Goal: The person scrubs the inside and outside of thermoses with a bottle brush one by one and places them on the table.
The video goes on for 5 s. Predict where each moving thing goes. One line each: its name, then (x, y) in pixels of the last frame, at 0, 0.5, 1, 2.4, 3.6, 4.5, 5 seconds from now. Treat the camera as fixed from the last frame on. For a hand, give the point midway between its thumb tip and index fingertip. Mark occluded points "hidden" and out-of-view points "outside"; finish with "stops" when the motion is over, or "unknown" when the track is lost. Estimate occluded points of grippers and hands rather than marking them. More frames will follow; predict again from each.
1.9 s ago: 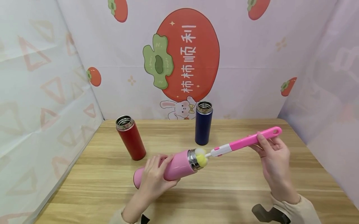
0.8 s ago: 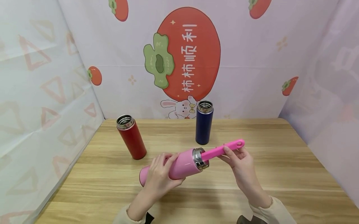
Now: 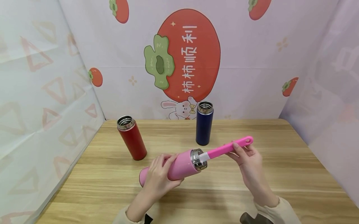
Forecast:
pink thermos: (172, 169) (172, 169) (170, 169) (167, 169) (164, 169) (168, 171) (169, 171)
bottle brush with pink handle and yellow sponge: (204, 157) (218, 152) (225, 150) (242, 148) (261, 142) (244, 133) (243, 135)
left hand: (181, 168) (181, 168) (179, 170) (176, 170) (172, 169) (176, 171) (176, 171)
right hand: (237, 146) (252, 139) (259, 137) (278, 135) (305, 131) (282, 124) (282, 125)

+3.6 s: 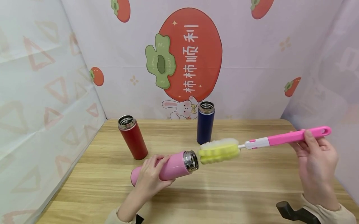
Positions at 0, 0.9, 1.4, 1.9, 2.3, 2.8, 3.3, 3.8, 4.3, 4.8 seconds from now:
pink thermos: (165, 169) (169, 171) (169, 171) (165, 168) (165, 167) (167, 171) (172, 174) (173, 170) (173, 170) (177, 169)
bottle brush with pink handle and yellow sponge: (263, 142) (245, 134) (244, 135) (246, 144) (247, 151) (248, 146) (249, 140) (252, 141) (252, 140) (245, 133)
left hand: (173, 169) (177, 171) (177, 171) (174, 168) (172, 167) (175, 172) (179, 174) (176, 167) (170, 155) (172, 150)
right hand: (308, 132) (285, 124) (284, 126) unknown

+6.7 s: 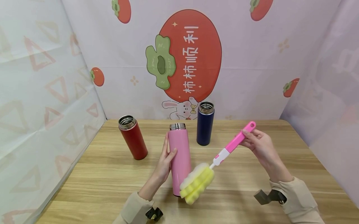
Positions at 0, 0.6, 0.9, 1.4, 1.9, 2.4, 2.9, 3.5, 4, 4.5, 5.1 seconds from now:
pink thermos: (181, 161) (179, 164) (179, 166) (179, 169) (177, 169) (180, 168) (180, 166) (179, 164) (179, 165) (181, 169) (182, 172)
bottle brush with pink handle and yellow sponge: (223, 155) (225, 137) (228, 130) (231, 124) (236, 121) (235, 123) (229, 135) (224, 152) (223, 152) (227, 135) (231, 127)
left hand: (171, 141) (171, 144) (171, 146) (172, 147) (173, 148) (173, 149) (172, 147) (171, 146) (171, 147) (174, 150) (176, 151)
right hand: (245, 131) (252, 120) (256, 116) (262, 113) (269, 112) (267, 113) (258, 120) (247, 129) (246, 129) (255, 119) (262, 115)

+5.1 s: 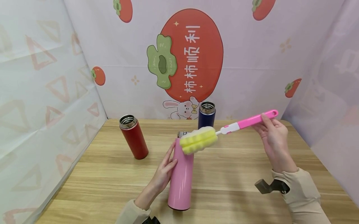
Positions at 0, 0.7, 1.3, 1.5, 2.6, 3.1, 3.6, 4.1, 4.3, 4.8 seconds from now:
pink thermos: (182, 172) (180, 170) (184, 168) (184, 167) (183, 164) (183, 167) (184, 170) stops
bottle brush with pink handle and yellow sponge: (232, 128) (236, 124) (233, 129) (231, 133) (224, 155) (228, 138) (230, 129) (233, 124) (234, 123) (238, 121)
right hand: (263, 115) (268, 115) (263, 118) (259, 120) (246, 131) (254, 123) (260, 118) (265, 115) (266, 114) (272, 112)

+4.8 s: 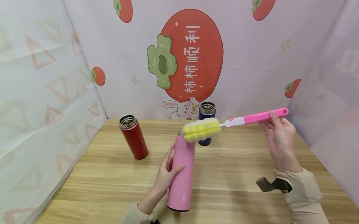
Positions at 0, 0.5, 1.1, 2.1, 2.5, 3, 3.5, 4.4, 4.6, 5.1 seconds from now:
pink thermos: (182, 172) (184, 167) (182, 162) (184, 166) (184, 169) (184, 170) (178, 161) (163, 143) stops
bottle brush with pink handle and yellow sponge: (238, 121) (234, 126) (228, 142) (227, 141) (231, 130) (234, 124) (240, 128) (237, 149) (235, 149) (228, 149)
left hand: (179, 155) (175, 152) (172, 148) (175, 152) (176, 155) (176, 156) (168, 149) (148, 136) stops
right hand: (272, 112) (266, 114) (253, 122) (253, 120) (260, 114) (266, 111) (272, 115) (266, 131) (264, 132) (257, 135)

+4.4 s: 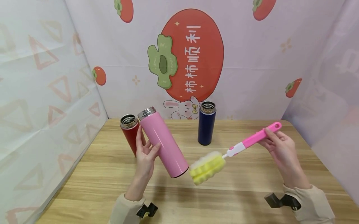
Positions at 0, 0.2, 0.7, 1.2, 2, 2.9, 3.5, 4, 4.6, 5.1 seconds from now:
pink thermos: (163, 142) (163, 143) (163, 141) (163, 139) (160, 140) (162, 141) (163, 139) (160, 138) (163, 137) (162, 135)
bottle brush with pink handle and yellow sponge: (238, 148) (235, 149) (228, 149) (218, 154) (233, 150) (228, 150) (220, 156) (230, 153) (243, 152) (246, 152)
left hand: (149, 135) (148, 135) (147, 134) (148, 134) (146, 135) (147, 135) (149, 135) (148, 136) (157, 134) (158, 131)
right hand: (267, 130) (264, 132) (257, 135) (246, 139) (263, 137) (256, 136) (245, 140) (262, 141) (276, 140) (279, 140)

